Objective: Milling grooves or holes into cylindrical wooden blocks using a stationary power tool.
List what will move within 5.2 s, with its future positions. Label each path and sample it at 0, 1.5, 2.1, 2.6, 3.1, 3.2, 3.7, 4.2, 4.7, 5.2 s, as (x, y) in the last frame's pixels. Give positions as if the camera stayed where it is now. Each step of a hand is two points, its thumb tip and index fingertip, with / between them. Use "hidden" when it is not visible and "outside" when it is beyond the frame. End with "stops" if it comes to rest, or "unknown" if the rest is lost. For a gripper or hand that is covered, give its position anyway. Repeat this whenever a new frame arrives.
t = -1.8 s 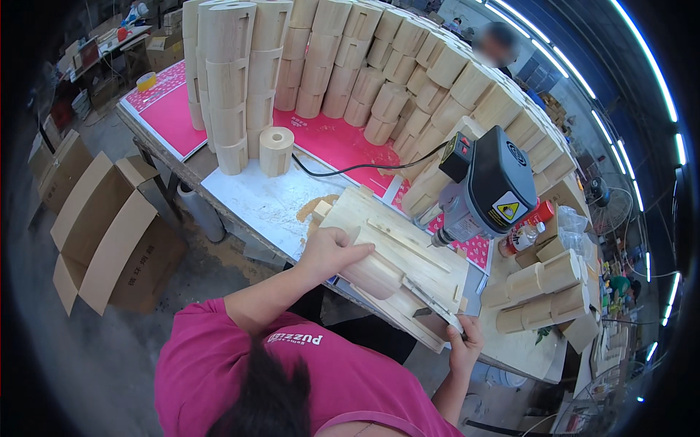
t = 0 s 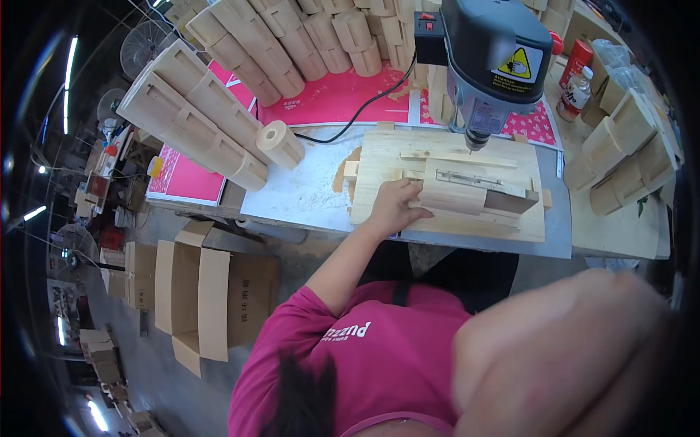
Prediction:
grooved wooden cylinder: (455, 189) (447, 191) (453, 193) (454, 190) (449, 189) (452, 188) (450, 192) (454, 173) stops
wooden jig with metal guide: (505, 205) (497, 204) (503, 210) (503, 206) (501, 203) (503, 202) (500, 206) (502, 184) stops
left hand: (422, 218)/(422, 190) (425, 217)/(418, 193) (426, 218)/(428, 188) (429, 218)/(426, 191) (423, 217)/(423, 187) (425, 215)/(424, 187) (421, 219)/(418, 194) (428, 202)/(424, 171) stops
right hand: (528, 366)/(539, 365) (618, 257)/(621, 272) (605, 241)/(610, 238) (588, 249)/(601, 235) unknown

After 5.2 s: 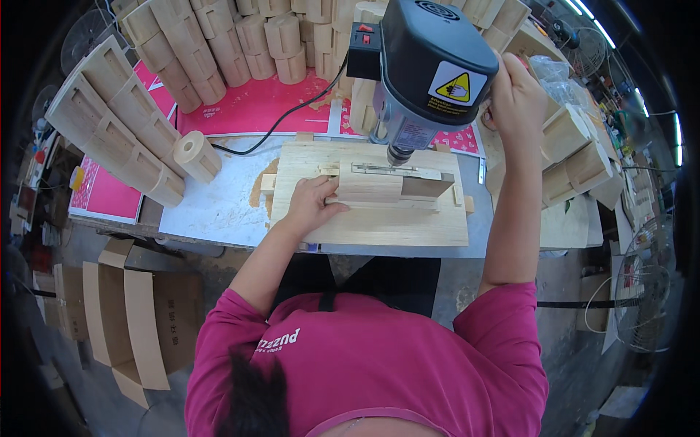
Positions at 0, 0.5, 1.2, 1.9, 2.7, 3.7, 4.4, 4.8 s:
grooved wooden cylinder: (371, 182) (367, 182) (390, 180) (389, 186) (363, 202) (324, 229) (388, 198) (369, 176)
wooden jig with metal guide: (423, 189) (417, 186) (440, 186) (432, 190) (426, 214) (420, 235) (437, 203) (420, 183)
drill press feed lever: (495, 74) (453, 144) (479, 91) (455, 151) (492, 57) hidden hidden hidden
left hand: (344, 211)/(341, 183) (342, 209)/(341, 183) (363, 208)/(362, 181) (363, 211)/(360, 185) (334, 222)/(326, 205) (304, 198)/(307, 209) (358, 231)/(355, 201) (342, 207)/(339, 181)
right hand: (490, 53)/(491, 74) (441, 174)/(439, 164) (490, 55)/(485, 68) (454, 174)/(453, 175) (439, 208)/(440, 196) (445, 229)/(443, 217) (436, 203)/(448, 179) (426, 188)/(436, 158)

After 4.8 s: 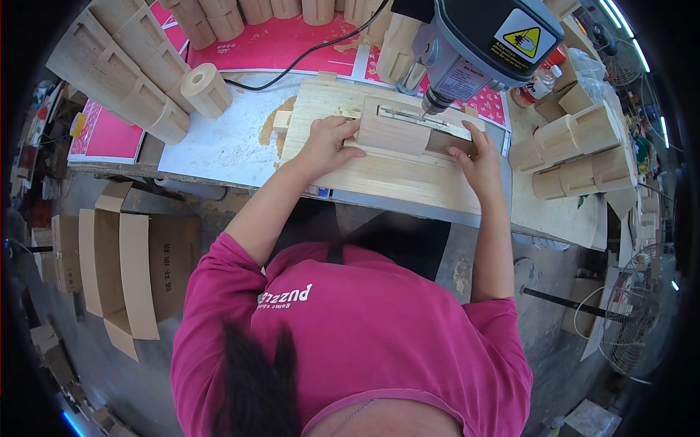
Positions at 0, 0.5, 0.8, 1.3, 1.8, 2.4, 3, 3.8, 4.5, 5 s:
grooved wooden cylinder: (395, 128) (393, 130) (393, 129) (391, 128) (392, 131) (414, 134) (415, 136) (389, 155) (191, 65) (187, 63)
wooden jig with metal guide: (447, 144) (448, 147) (448, 147) (447, 146) (446, 148) (465, 151) (464, 152) (454, 179) (434, 223) (437, 216)
drill press feed lever: hidden (543, 49) (542, 49) (510, 96) (497, 111) (512, 86) (503, 107) (553, 41) stops
right hand: (453, 150)/(468, 122) (535, 15)/(525, 25) (539, 11)/(532, 24) (530, 106)/(526, 100) (498, 127)/(493, 127) (545, 77)/(540, 89) (513, 122)/(510, 120) (465, 180)/(470, 164) (459, 211)/(460, 205) (459, 204)/(460, 198)

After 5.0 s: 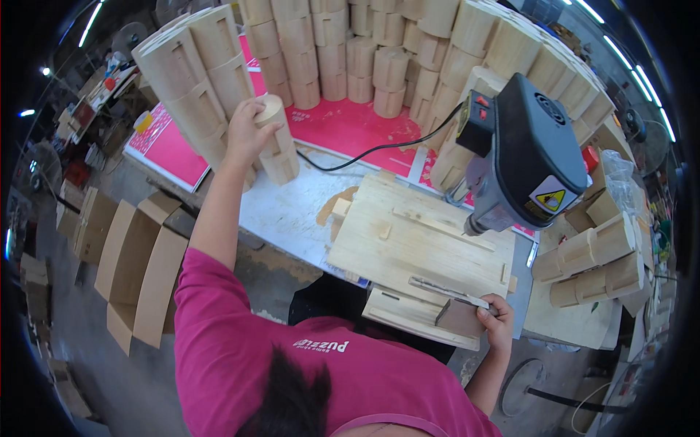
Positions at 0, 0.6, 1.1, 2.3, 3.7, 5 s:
grooved wooden cylinder: (390, 68) (390, 68) (389, 98) (404, 281) (439, 238) (437, 239)
wooden jig with metal guide: (457, 318) (461, 310) (460, 310) (462, 297) (481, 260) (477, 257)
drill press feed lever: (588, 160) (588, 160) (588, 160) (588, 160) (588, 160) (521, 232)
left hand: (279, 125)/(262, 109) (382, 86)/(365, 65) (382, 110)/(374, 87) (423, 252)/(423, 246) (404, 255)/(413, 230) (402, 254)/(408, 230)
right hand: (478, 310)/(481, 305) (477, 299)/(479, 292) (476, 302)/(477, 295) (477, 297)/(481, 286) (499, 260)/(521, 233) (504, 257)/(505, 248)

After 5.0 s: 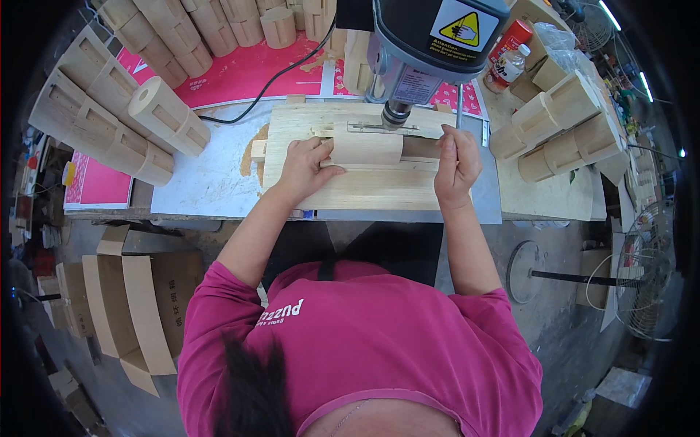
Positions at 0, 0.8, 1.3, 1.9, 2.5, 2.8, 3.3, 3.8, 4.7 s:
grooved wooden cylinder: (367, 143) (391, 142) (393, 144) (394, 143) (276, 180) (296, 198) (374, 188) (381, 143) (368, 143)
wooden jig with metal guide: (421, 150) (445, 151) (435, 152) (447, 152) (429, 227) (433, 215) (428, 200) (432, 154) (426, 149)
drill press feed lever: (459, 107) (475, 91) (462, 109) (507, 22) stops
left hand: (339, 173)/(336, 146) (362, 172)/(361, 145) (363, 173)/(361, 146) (375, 169)/(367, 145) (244, 156)/(255, 168) (269, 176)/(275, 187) (349, 182)/(349, 187) (354, 174)/(347, 142) (339, 173)/(337, 151)
right hand: (448, 137)/(445, 128) (493, 92)/(490, 94) (456, 134)/(454, 131) (479, 61)/(474, 50) (436, 212)/(436, 204) (459, 215)/(461, 197) (435, 199)/(435, 183) (438, 151)/(442, 136) outside/(487, 1)

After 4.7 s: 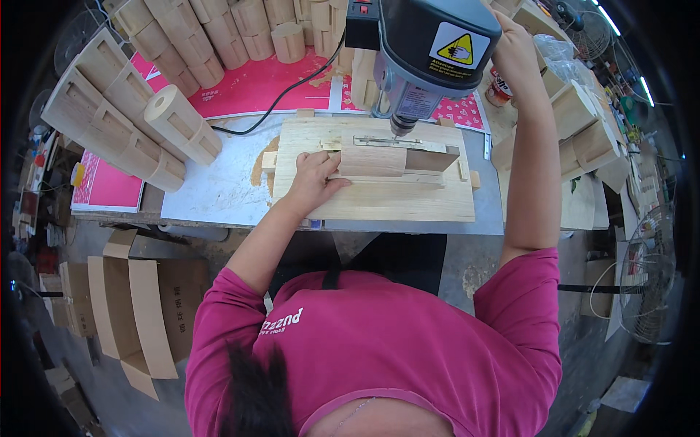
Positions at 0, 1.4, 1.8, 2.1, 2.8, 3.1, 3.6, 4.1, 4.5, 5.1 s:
grooved wooden cylinder: (373, 155) (397, 158) (396, 155) (396, 155) (395, 155) (347, 191) (271, 211) (290, 201) (369, 213) (394, 162)
wooden jig with metal guide: (429, 162) (448, 164) (443, 163) (433, 162) (444, 163) (437, 216) (423, 239) (430, 223) (420, 221) (440, 175)
drill press feed lever: (498, 38) (500, 49) (467, 111) (460, 117) (501, 43) stops
left hand: (345, 184)/(343, 163) (367, 184)/(365, 156) (368, 185)/(366, 157) (367, 184)/(365, 157) (371, 180)/(366, 165) (317, 206)/(311, 189) (245, 193)/(247, 211) (261, 183)/(256, 206) (338, 203)/(335, 211) (365, 193)/(361, 158)
right hand: (493, 11)/(484, 17) (491, 22)/(493, 40) (465, 147)/(461, 135) (448, 151)/(447, 139) (454, 132)/(454, 118) (451, 201)/(451, 194) (446, 236)/(446, 222) (448, 226)/(452, 209) (430, 220)/(431, 204) (444, 174)/(449, 155)

